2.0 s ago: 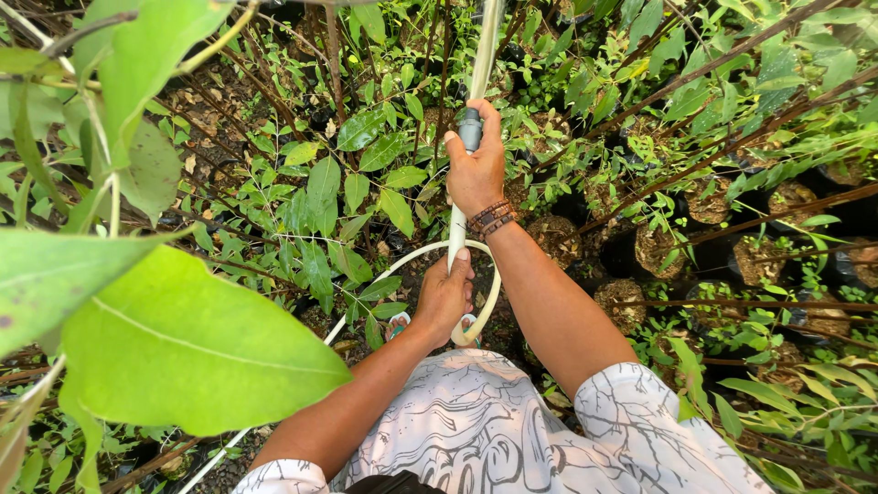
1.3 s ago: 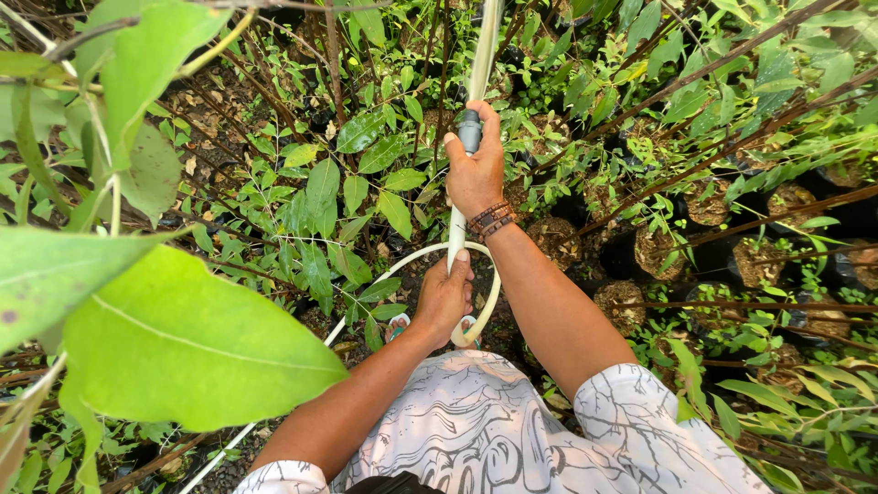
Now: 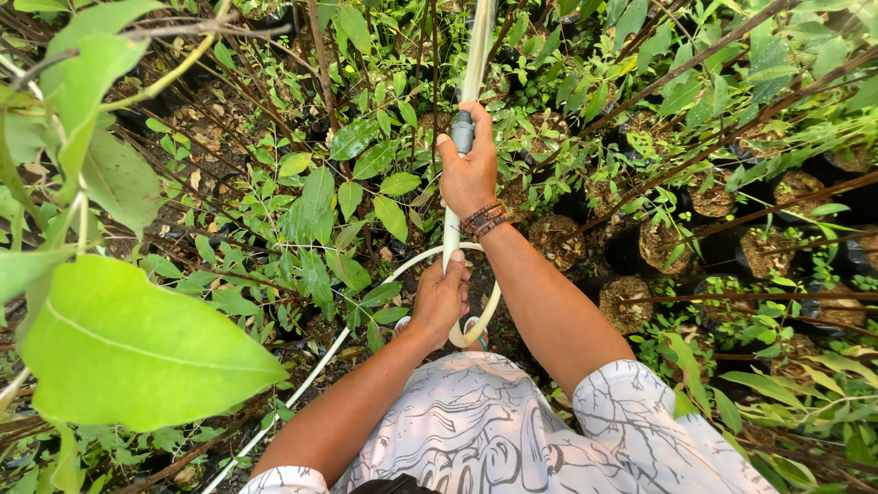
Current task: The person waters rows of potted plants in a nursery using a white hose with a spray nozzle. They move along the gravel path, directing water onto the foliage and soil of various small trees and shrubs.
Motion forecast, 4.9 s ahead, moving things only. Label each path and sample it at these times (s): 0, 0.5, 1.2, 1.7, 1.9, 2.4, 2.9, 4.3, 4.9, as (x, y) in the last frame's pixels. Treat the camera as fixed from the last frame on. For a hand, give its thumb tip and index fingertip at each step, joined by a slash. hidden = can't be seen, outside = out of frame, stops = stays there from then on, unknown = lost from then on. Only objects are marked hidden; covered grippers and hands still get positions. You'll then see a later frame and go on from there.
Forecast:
white hose with gray spray nozzle: (451, 233) (452, 232) (453, 234) (450, 236) (449, 238) (447, 243) (454, 243) (485, 251) (413, 300)
left hand: (457, 253)/(465, 279) (458, 252)/(465, 278) (462, 258)/(469, 285) (456, 259)/(463, 284) (454, 259)/(460, 285) (455, 267)/(463, 291) (464, 265)/(470, 288) (508, 292)/(511, 311) (427, 358)/(427, 376)
right hand: (442, 137)/(462, 106) (442, 137)/(462, 104) (435, 147)/(449, 117) (444, 148)/(464, 121) (442, 147)/(462, 120) (434, 156)/(450, 132) (438, 156)/(452, 133) (451, 155)/(455, 137) (390, 190)/(392, 181)

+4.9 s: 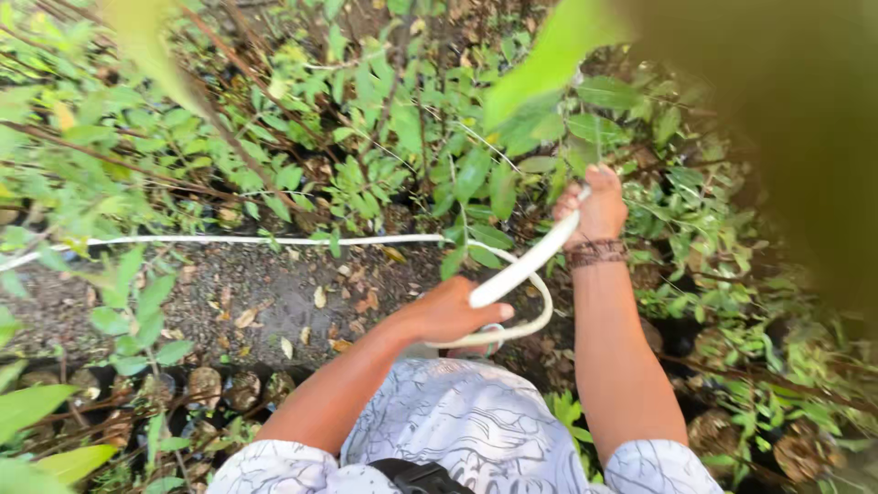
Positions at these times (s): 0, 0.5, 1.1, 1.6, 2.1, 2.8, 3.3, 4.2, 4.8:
white hose with gray spray nozzle: (527, 265) (480, 266) (479, 285) (446, 326) (366, 323) (178, 291) (24, 277) outside outside
left hand: (507, 315)/(487, 328) (476, 329)/(461, 335) (506, 318)/(501, 329) (293, 344)/(243, 365) unknown
right hand: (593, 170)/(598, 165) (513, 150)/(533, 126) (434, 204)/(440, 164) (389, 295)/(377, 268) (329, 316)/(313, 299) (153, 297)/(134, 285) outside outside outside

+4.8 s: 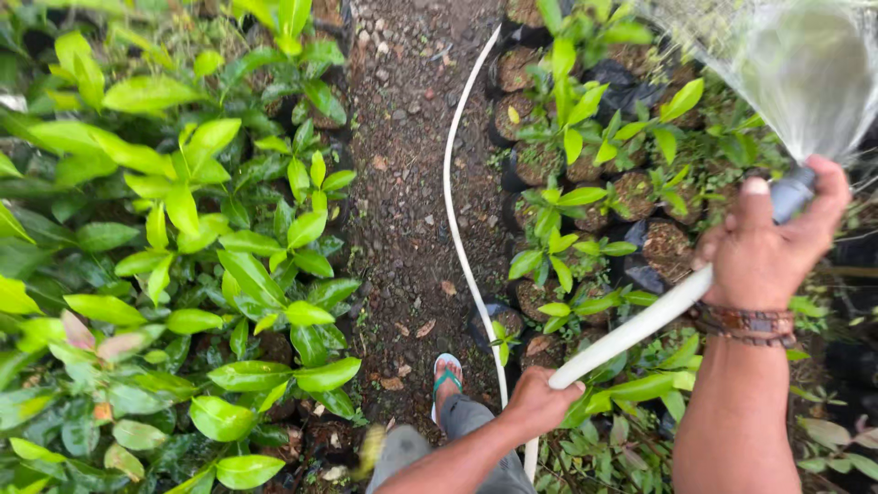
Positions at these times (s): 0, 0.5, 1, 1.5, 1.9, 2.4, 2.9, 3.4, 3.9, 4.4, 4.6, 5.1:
white hose with gray spray nozzle: (634, 331) (719, 331) (708, 222) outside outside outside outside outside outside outside outside outside
left hand: (580, 388)/(574, 396) (596, 336)/(579, 336) (606, 109)/(592, 110) outside outside outside outside outside outside outside outside outside
right hand: (752, 190)/(802, 169) outside outside outside outside outside outside outside outside outside outside outside

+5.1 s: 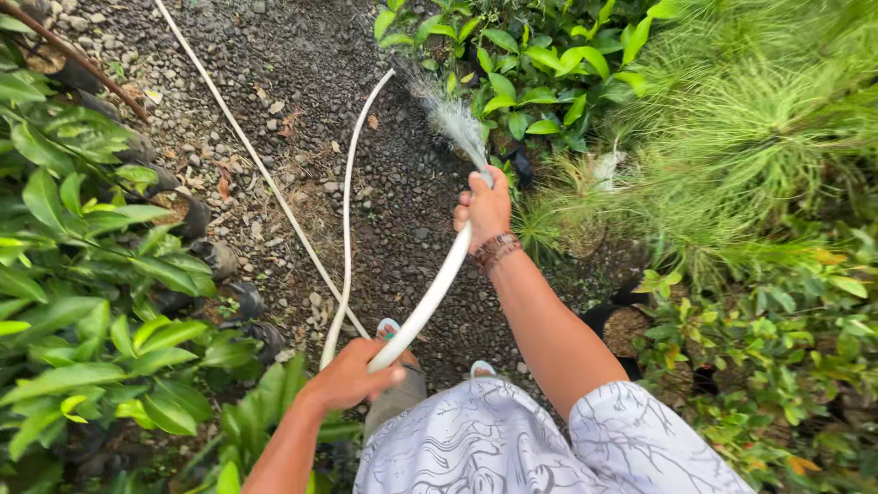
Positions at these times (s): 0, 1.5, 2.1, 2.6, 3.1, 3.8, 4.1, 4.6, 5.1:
white hose with gray spray nozzle: (432, 296) (436, 370) (440, 367) (470, 336) (468, 351) (465, 365) (481, 366) (512, 373) (561, 388)
left hand: (399, 379)/(396, 375) (421, 417)/(424, 451) (424, 414)/(427, 444) (458, 372)/(466, 391) (457, 382)/(456, 408) (454, 397)/(449, 424) (466, 397)/(458, 424) (500, 403)/(481, 426) (552, 425)/(539, 437)
right hand: (477, 174)/(483, 167) (437, 269)/(449, 244) (449, 265)/(462, 242) (486, 243)/(501, 227) (482, 271)/(494, 254) (483, 289)/(494, 275) (507, 290)/(520, 276) (549, 303)/(558, 295) (592, 317)/(597, 308)

